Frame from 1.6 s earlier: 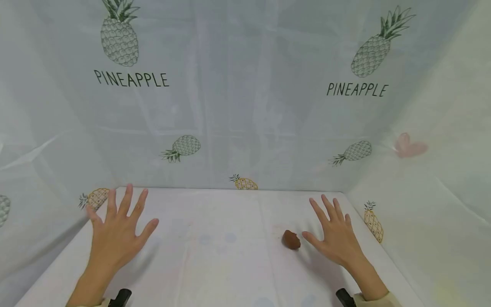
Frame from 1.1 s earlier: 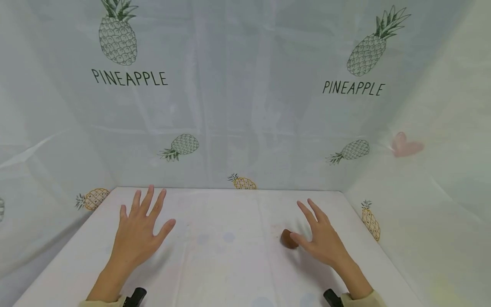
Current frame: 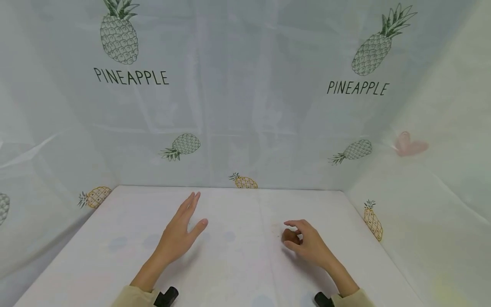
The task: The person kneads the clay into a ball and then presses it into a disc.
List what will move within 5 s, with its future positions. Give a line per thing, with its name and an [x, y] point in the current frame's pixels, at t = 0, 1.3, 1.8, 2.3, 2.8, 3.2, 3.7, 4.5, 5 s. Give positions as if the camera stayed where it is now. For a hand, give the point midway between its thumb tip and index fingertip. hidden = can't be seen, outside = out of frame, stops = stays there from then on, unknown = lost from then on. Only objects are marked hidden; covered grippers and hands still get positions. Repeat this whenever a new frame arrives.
brown clay lump: [291, 238] [292, 236] [292, 225] [272, 217] [254, 209] [240, 208] [234, 206] stops
left hand: [202, 209] [219, 199] [220, 197] [224, 190] [222, 183] [218, 179] [219, 176] [215, 176] [220, 178]
right hand: [287, 237] [290, 240] [290, 228] [272, 217] [255, 206] [242, 204] [236, 202] [236, 188] [240, 181]

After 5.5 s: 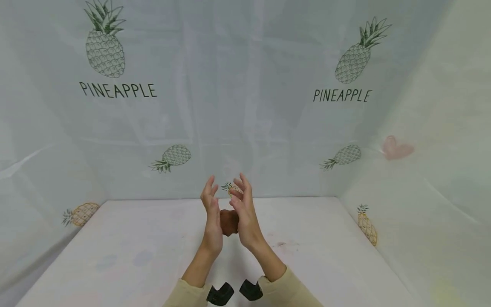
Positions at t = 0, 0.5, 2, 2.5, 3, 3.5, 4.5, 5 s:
brown clay lump: [229, 223] [232, 223] [237, 234] [228, 238] [239, 238] [239, 237] [231, 236] [243, 236]
left hand: [212, 188] [208, 187] [221, 201] [211, 197] [227, 206] [223, 206] [219, 201] [231, 210]
right hand: [238, 186] [251, 182] [252, 190] [247, 197] [266, 184] [254, 188] [265, 191] [260, 188]

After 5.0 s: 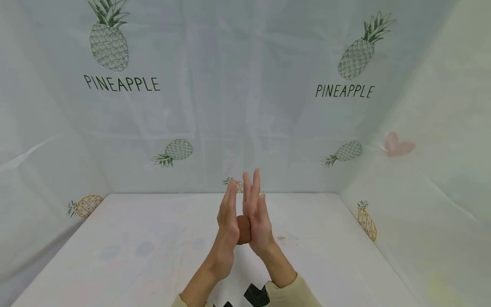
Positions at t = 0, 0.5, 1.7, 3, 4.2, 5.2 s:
brown clay lump: [243, 229] [218, 233] [237, 230] [239, 231] [225, 232] [220, 234]
left hand: [232, 203] [196, 187] [217, 196] [224, 198] [204, 192] [196, 190]
right hand: [261, 182] [233, 193] [252, 184] [268, 183] [250, 190] [239, 192]

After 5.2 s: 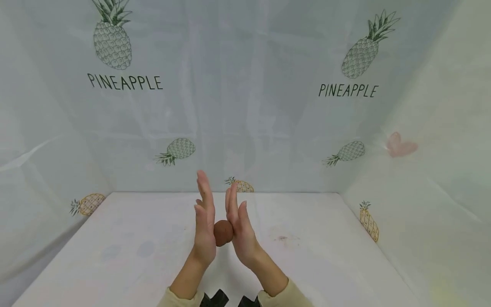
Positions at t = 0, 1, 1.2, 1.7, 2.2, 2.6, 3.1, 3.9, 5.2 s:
brown clay lump: [222, 233] [248, 231] [247, 231] [227, 233] [228, 232] [244, 233] [236, 233] [212, 236] [229, 235]
left hand: [198, 189] [230, 199] [230, 200] [205, 190] [209, 191] [232, 201] [219, 195] [184, 183] [206, 192]
right hand: [241, 192] [277, 180] [273, 180] [242, 192] [250, 188] [270, 180] [251, 186] [224, 200] [243, 191]

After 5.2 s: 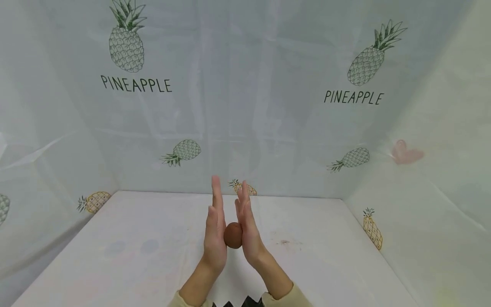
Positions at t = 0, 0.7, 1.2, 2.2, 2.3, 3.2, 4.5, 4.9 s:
brown clay lump: [233, 235] [231, 236] [246, 233] [226, 237] [224, 236] [252, 235] [235, 234] [247, 235]
left hand: [212, 193] [211, 191] [233, 200] [205, 188] [204, 187] [239, 203] [217, 193] [234, 199]
right hand: [248, 192] [252, 191] [274, 183] [239, 196] [240, 195] [277, 181] [253, 190] [263, 186]

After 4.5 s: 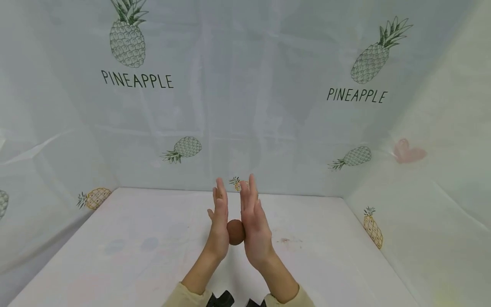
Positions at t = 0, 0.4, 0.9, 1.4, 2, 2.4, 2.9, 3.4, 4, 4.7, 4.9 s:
brown clay lump: [236, 232] [248, 233] [232, 235] [227, 235] [249, 233] [255, 232] [233, 234] [230, 233] [252, 233] [230, 236] [229, 236]
left hand: [218, 191] [235, 197] [217, 189] [211, 187] [237, 199] [244, 203] [215, 190] [210, 189] [239, 202] [211, 189] [211, 189]
right hand: [255, 188] [265, 185] [243, 192] [242, 194] [271, 182] [272, 181] [241, 192] [248, 190] [275, 182] [241, 194] [243, 193]

